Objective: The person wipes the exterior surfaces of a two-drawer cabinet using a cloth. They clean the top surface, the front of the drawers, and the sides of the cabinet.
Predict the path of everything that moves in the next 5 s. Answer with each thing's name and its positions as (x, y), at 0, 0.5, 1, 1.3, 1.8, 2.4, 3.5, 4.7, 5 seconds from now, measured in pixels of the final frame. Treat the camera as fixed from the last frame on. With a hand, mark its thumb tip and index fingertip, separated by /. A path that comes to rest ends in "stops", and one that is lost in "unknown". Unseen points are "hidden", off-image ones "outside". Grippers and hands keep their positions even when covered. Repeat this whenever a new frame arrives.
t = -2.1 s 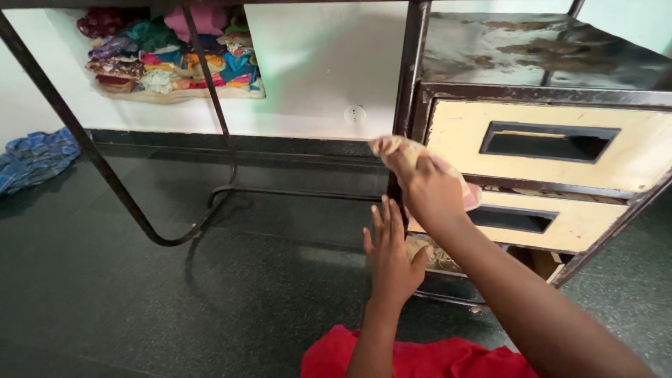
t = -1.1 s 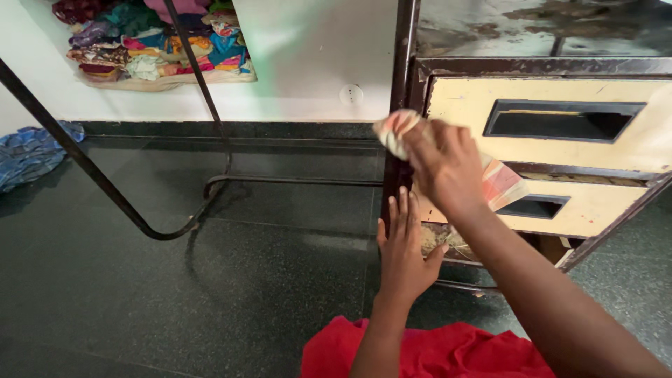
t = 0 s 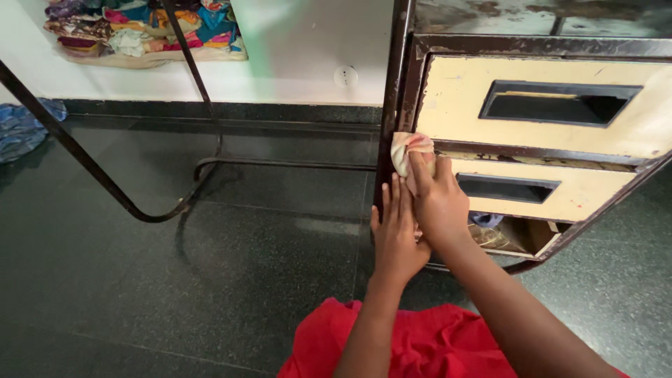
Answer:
beige and pink cleaning cloth: (412, 154) (407, 177) (397, 161) (401, 139) (387, 178) (400, 137) (382, 182) (381, 204) (386, 166)
left hand: (429, 231)/(402, 180) (416, 237)/(386, 188) (407, 210)/(375, 173) (392, 203)/(379, 168) (375, 220)/(375, 189) (400, 202)/(380, 171) (387, 210)/(370, 181) (382, 209)/(389, 211) (393, 210)/(378, 182)
right hand: (408, 180)/(413, 152) (411, 205)/(411, 177) (396, 189)/(402, 159) (390, 171)/(407, 137) (387, 207)/(396, 172) (388, 177)/(411, 134) (378, 221)/(387, 183) (380, 246)/(386, 229) (382, 205)/(395, 165)

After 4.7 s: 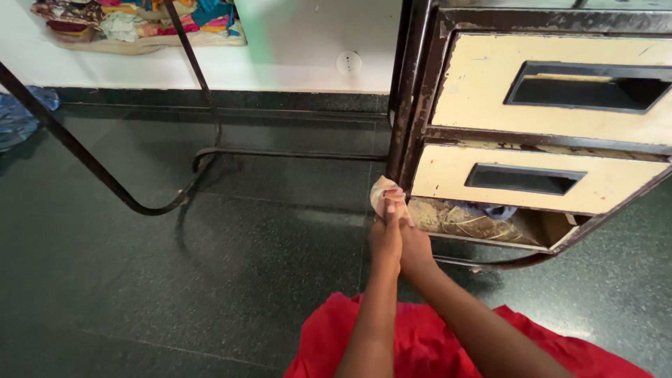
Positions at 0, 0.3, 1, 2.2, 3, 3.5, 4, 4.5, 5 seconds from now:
beige and pink cleaning cloth: (387, 196) (395, 156) (385, 198) (388, 207) (381, 212) (383, 212) (381, 223) (383, 213) (383, 232)
left hand: (391, 202)/(396, 204) (406, 203)/(387, 173) (397, 209)/(386, 217) (410, 222)/(373, 206) (403, 222)/(373, 203) (401, 212)/(373, 198) (393, 223)/(370, 213) (392, 212)/(368, 204) (383, 225)/(387, 223)
right hand: (387, 240)/(393, 222) (391, 198)/(404, 155) (389, 239)/(394, 213) (395, 239)/(400, 209) (392, 247)/(399, 219) (397, 241)/(402, 225) (395, 257)/(399, 245) (395, 245)/(400, 232) (397, 265)/(400, 258)

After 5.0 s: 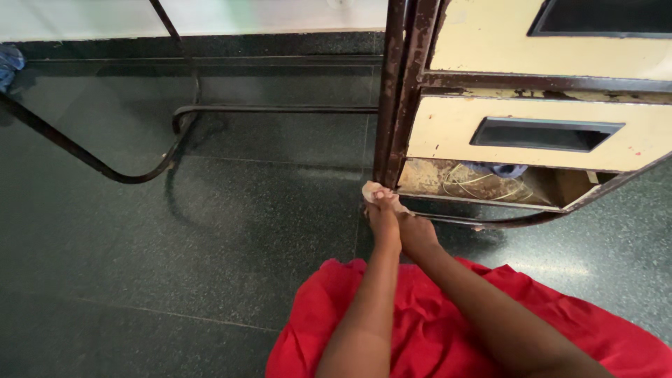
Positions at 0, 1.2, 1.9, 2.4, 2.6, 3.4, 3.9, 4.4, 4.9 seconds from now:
beige and pink cleaning cloth: (380, 195) (379, 204) (395, 204) (453, 205) (451, 208) (489, 215) (448, 209) (539, 222) (529, 220)
left hand: (379, 189)/(383, 186) (372, 203)/(383, 200) (394, 205)/(385, 194) (463, 213)/(454, 201) (455, 213)/(448, 202) (517, 238)/(487, 208) (447, 215)/(443, 203) (506, 240)/(492, 219) (477, 225)/(461, 212)
right hand: (394, 230)/(398, 222) (391, 226)/(391, 209) (411, 237)/(404, 203) (475, 217)/(469, 200) (467, 217)/(465, 200) (518, 210)/(516, 207) (457, 209)/(464, 206) (552, 206)/(569, 211) (544, 209)/(556, 210)

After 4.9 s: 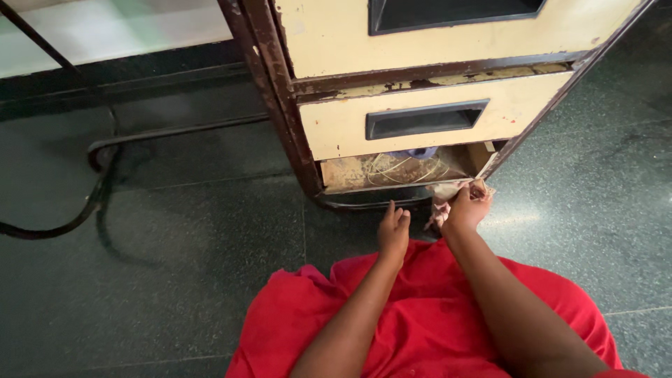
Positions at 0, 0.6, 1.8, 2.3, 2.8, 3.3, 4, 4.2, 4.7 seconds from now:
beige and pink cleaning cloth: (452, 200) (421, 201) (424, 200) (373, 200) (355, 201) (359, 197) (323, 202) (339, 201) (415, 197)
left hand: (406, 213)/(393, 201) (405, 213)/(399, 200) (411, 210)/(411, 199) (374, 205)/(372, 197) (351, 207)/(353, 203) (348, 196)/(348, 195) (307, 201)/(311, 201) (331, 199)/(330, 200) (424, 221)/(414, 211)
right hand: (462, 187)/(473, 186) (434, 193)/(438, 193) (438, 186)/(443, 183) (388, 194)/(389, 197) (371, 194)/(372, 198) (374, 194)/(376, 196) (336, 200)/(338, 203) (358, 196)/(361, 198) (434, 189)/(436, 189)

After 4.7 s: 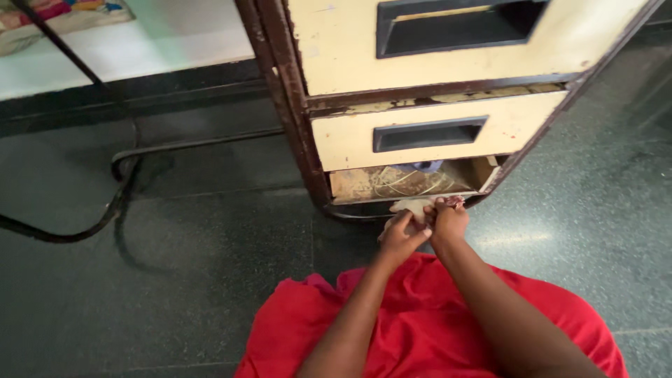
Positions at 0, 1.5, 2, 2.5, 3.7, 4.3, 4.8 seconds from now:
beige and pink cleaning cloth: (420, 208) (541, 168) (551, 159) (532, 168) (636, 53) (537, 163) outside
left hand: (429, 232)/(419, 221) (509, 267)/(495, 216) (531, 246)/(518, 192) (537, 243)/(513, 191) (567, 190)/(577, 127) (540, 247)/(518, 189) (601, 183)/(605, 91)
right hand: (439, 201)/(441, 200) (562, 137)/(567, 140) (551, 161)/(559, 159) (530, 167)/(546, 157) (632, 73)/(654, 52) (540, 162)/(548, 157) outside

